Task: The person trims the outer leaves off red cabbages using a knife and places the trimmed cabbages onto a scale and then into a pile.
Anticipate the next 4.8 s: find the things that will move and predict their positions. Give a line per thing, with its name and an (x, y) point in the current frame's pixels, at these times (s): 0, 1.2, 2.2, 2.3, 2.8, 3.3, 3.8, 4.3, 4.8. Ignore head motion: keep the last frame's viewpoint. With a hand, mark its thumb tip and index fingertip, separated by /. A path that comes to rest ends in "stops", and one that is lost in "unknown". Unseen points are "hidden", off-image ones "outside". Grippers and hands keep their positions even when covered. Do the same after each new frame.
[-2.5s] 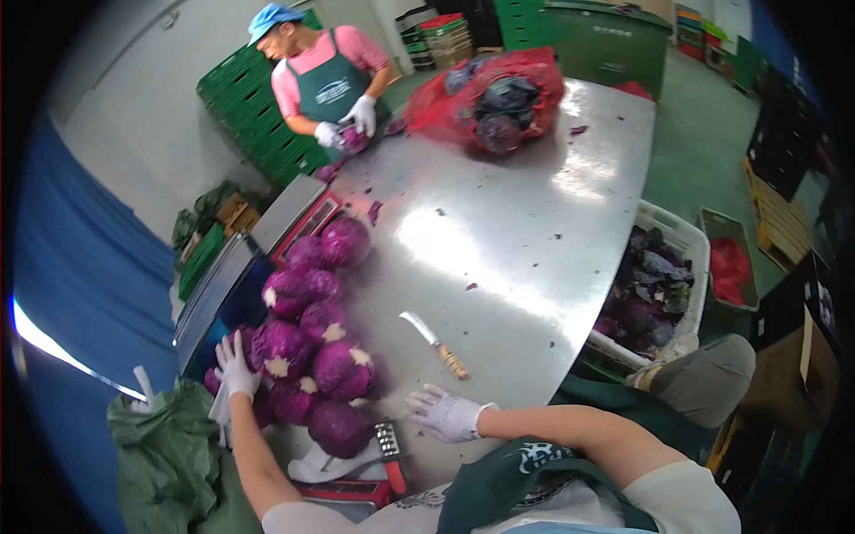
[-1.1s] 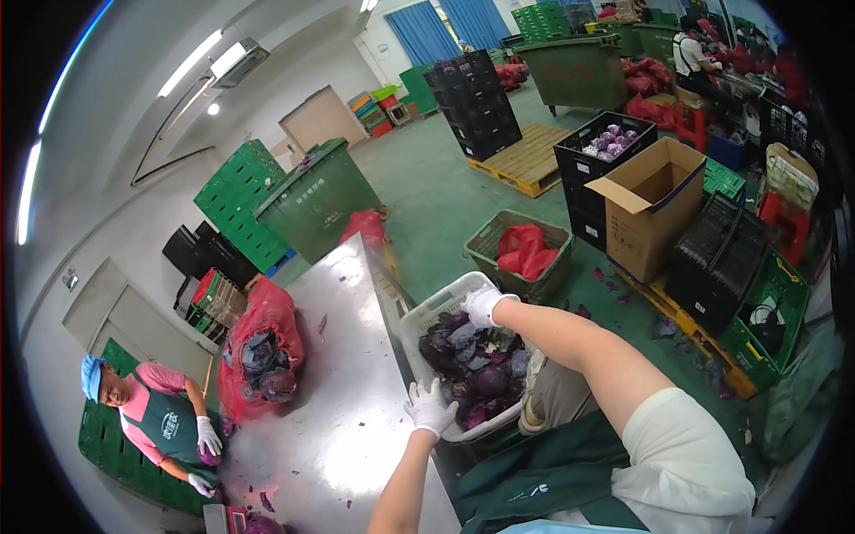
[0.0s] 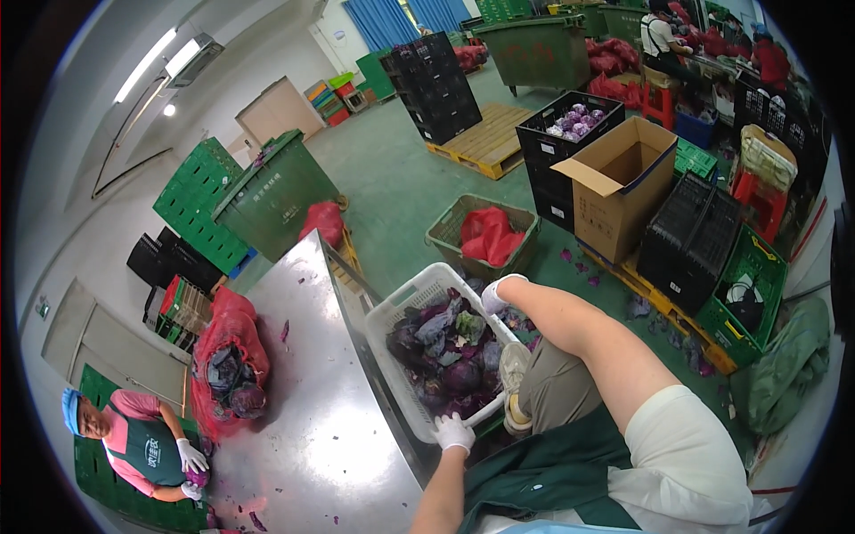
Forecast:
white plastic basket of cabbage leaves: (444, 352) (442, 341) (438, 353) (438, 353) (438, 353) (439, 354) (436, 355) (426, 360) (446, 348)
left hand: (468, 426)/(453, 414) (424, 406)/(423, 390) (416, 425)/(409, 422) (416, 424)/(409, 421) (415, 424)/(407, 422) (417, 421)/(410, 420) (417, 423)/(408, 421) (411, 428)/(403, 424) (426, 415)/(419, 411)
right hand: (489, 310)/(493, 309) (478, 314)/(481, 310) (454, 325)/(457, 319) (455, 325)/(457, 319) (459, 323)/(462, 314) (459, 323)/(458, 314) (446, 333)/(446, 328) (433, 340)/(434, 338) (450, 326)/(447, 321)

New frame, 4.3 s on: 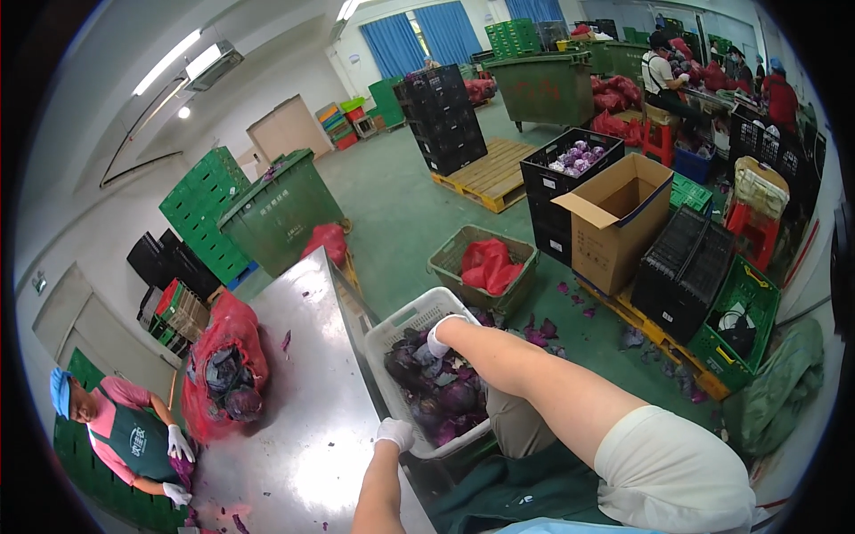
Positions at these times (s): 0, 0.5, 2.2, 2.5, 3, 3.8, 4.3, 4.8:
white plastic basket of cabbage leaves: (433, 372) (453, 362) (439, 367) (444, 366) (443, 367) stops
left hand: (412, 438)/(404, 434) (429, 426)/(421, 422) unknown
right hand: (441, 354)/(441, 352) (458, 341)/(455, 338) (447, 346)/(449, 346) (452, 345)/(453, 344) (448, 347)/(450, 344) (461, 338)/(459, 336) (465, 334)/(462, 331) (460, 340)/(458, 335)

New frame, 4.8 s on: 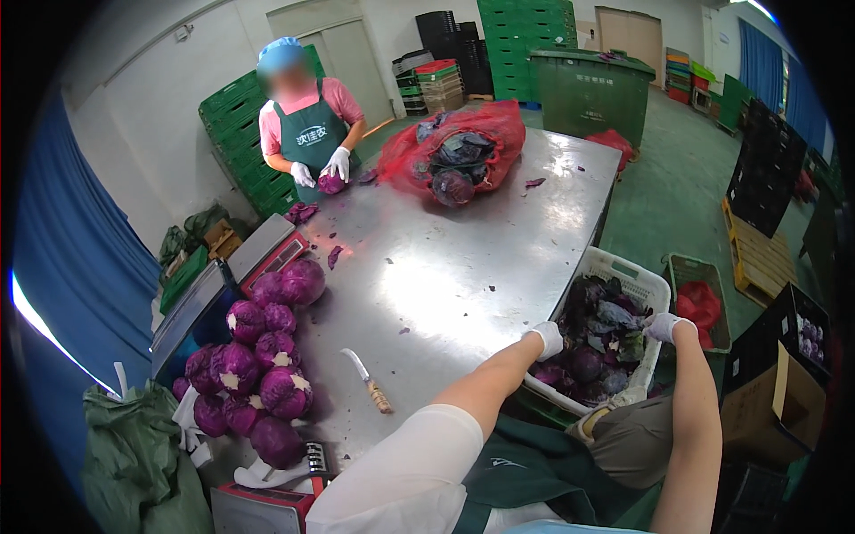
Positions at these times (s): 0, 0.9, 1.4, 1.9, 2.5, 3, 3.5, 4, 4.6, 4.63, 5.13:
left hand: (540, 350)/(542, 347) (540, 351)/(544, 347) (540, 351)/(543, 347) (542, 350)/(543, 348) (536, 344)/(536, 342) (532, 345)/(530, 334) (528, 343)/(524, 332) (528, 343)/(524, 339) (558, 348)/(561, 338) (556, 346)/(558, 335) (431, 379)/(392, 353)
right hand: (641, 333)/(641, 328) (642, 334)/(641, 330) (636, 337)/(635, 331) (640, 337)/(639, 333) (625, 320)/(626, 327) (681, 343)/(666, 349) (667, 335)/(661, 339) (625, 316)/(632, 319) (643, 345)/(641, 332) (644, 345)/(641, 332) (635, 327)/(632, 315)

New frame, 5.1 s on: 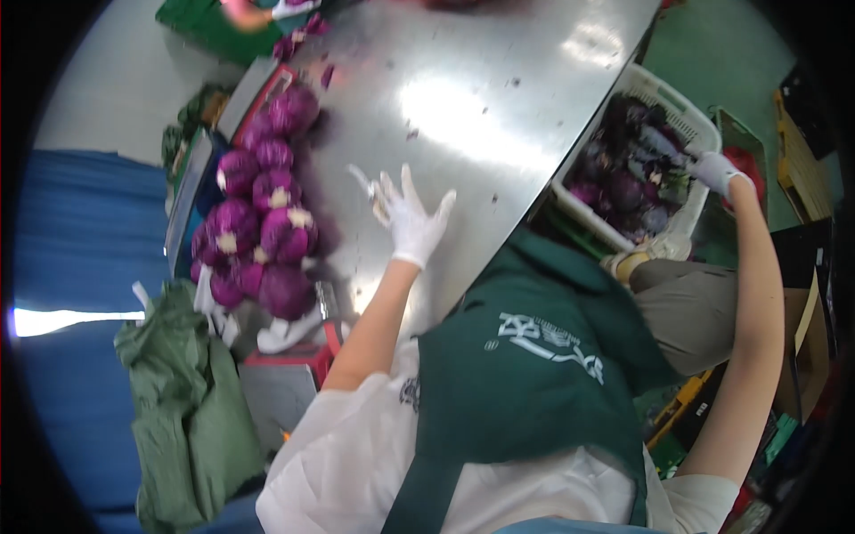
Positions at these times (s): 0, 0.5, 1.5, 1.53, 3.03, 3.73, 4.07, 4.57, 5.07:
curved knife with wooden handle: (370, 191) (372, 186) (654, 182) (654, 180) (599, 207) (584, 225) stops
left hand: (447, 195)/(399, 168) (400, 210)/(384, 184) (420, 185)/(378, 174) (412, 187)/(369, 179) (409, 144)/(388, 135) (475, 133)/(452, 94) (430, 145)/(420, 137) (481, 134)/(440, 113) (533, 99)/(495, 75)
right hand: (687, 168)/(684, 152) (653, 149)/(646, 125) (646, 181)/(640, 191) (644, 182)/(638, 191) (588, 225)/(593, 221) (572, 236)/(580, 232) (572, 226)/(583, 227) stops

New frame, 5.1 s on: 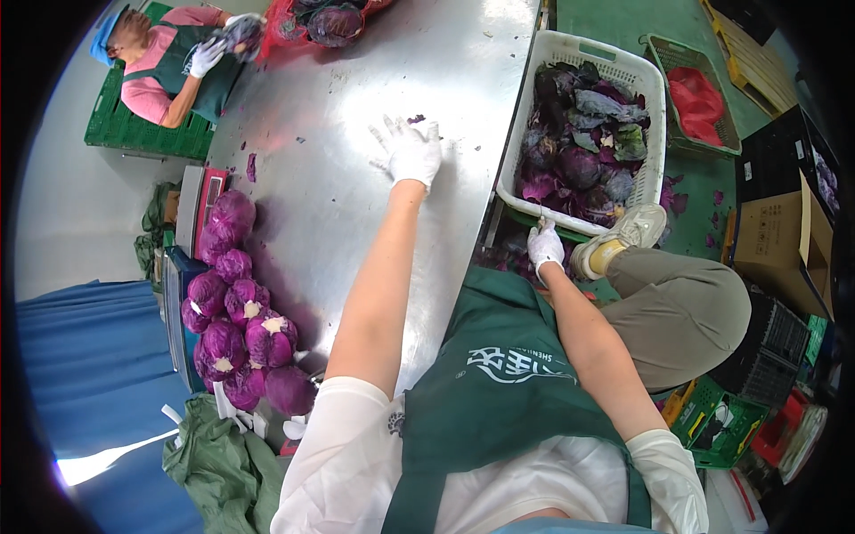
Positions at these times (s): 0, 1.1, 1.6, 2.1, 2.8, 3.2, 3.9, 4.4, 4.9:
curved knife with wooden handle: (542, 220) hidden hidden (663, 23) (637, 79) (621, 60) (618, 47) (583, 41) outside
red mesh bag of cabbages: (323, 24) (323, 24) (323, 24) (323, 24) outside outside outside stops
left hand: (444, 123)/(400, 111) (517, 136)/(516, 101) (441, 103)/(424, 69) (346, 70)/(329, 54) (306, 6)/(279, 2) outside (420, 37)/(414, 32) (387, 0)/outside outside
right hand: (532, 227)/(547, 221) (545, 184)/(548, 179) unknown

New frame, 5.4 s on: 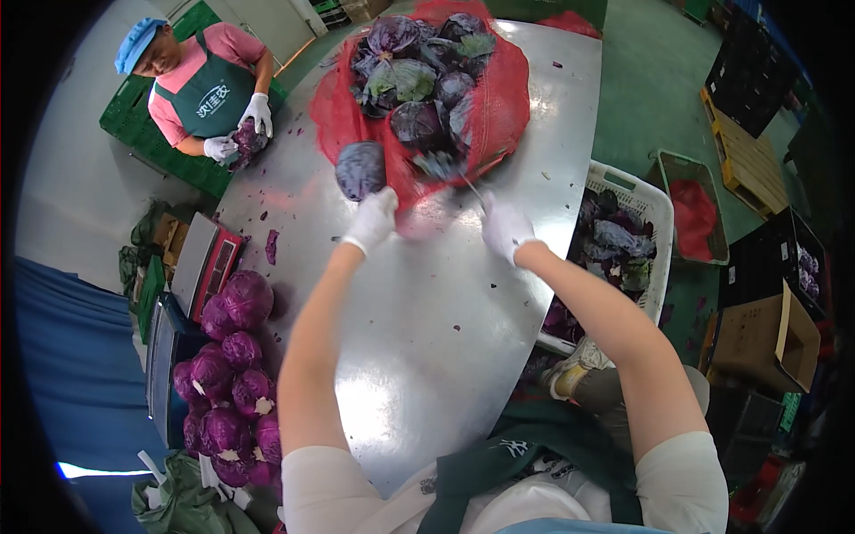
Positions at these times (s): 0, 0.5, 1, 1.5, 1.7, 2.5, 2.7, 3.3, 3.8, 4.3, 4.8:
curved knife with wooden handle: (476, 192) (508, 136) (557, 129) (591, 129) (568, 161) (524, 207) (509, 225) (585, 234) (513, 300) (517, 279) (508, 260)
red mesh bag of cabbages: (421, 104) (413, 112) (431, 112) (430, 125) stops
large untrimmed red cabbage: (466, 120) (466, 120) (466, 120) (529, 155) (534, 180) (530, 298) (540, 309) (513, 303) (512, 294) stops
green outer cabbage leaf: hidden hidden hidden hidden (531, 172) (462, 250) (456, 235) (597, 214) (601, 260) stops
left hand: (391, 197)/(390, 197) (449, 182)/(440, 164) (507, 186)/(506, 174) (522, 147)/(494, 116) (518, 208)/(493, 161) (496, 272)/(477, 254) (523, 282)/(507, 249) (495, 308)/(453, 252) (487, 283)/(459, 247) (490, 273)/(459, 247) (489, 284)/(456, 252)
right hand: (484, 213)/(490, 203) (491, 152)/(514, 144) (551, 139)/(558, 135) (570, 145)/(575, 149) (552, 169)/(552, 176) (520, 230)/(517, 227) (511, 248)/(506, 228) (575, 241)/(584, 229) (521, 318)/(521, 305) (523, 298)/(522, 288) (519, 281)/(516, 281)

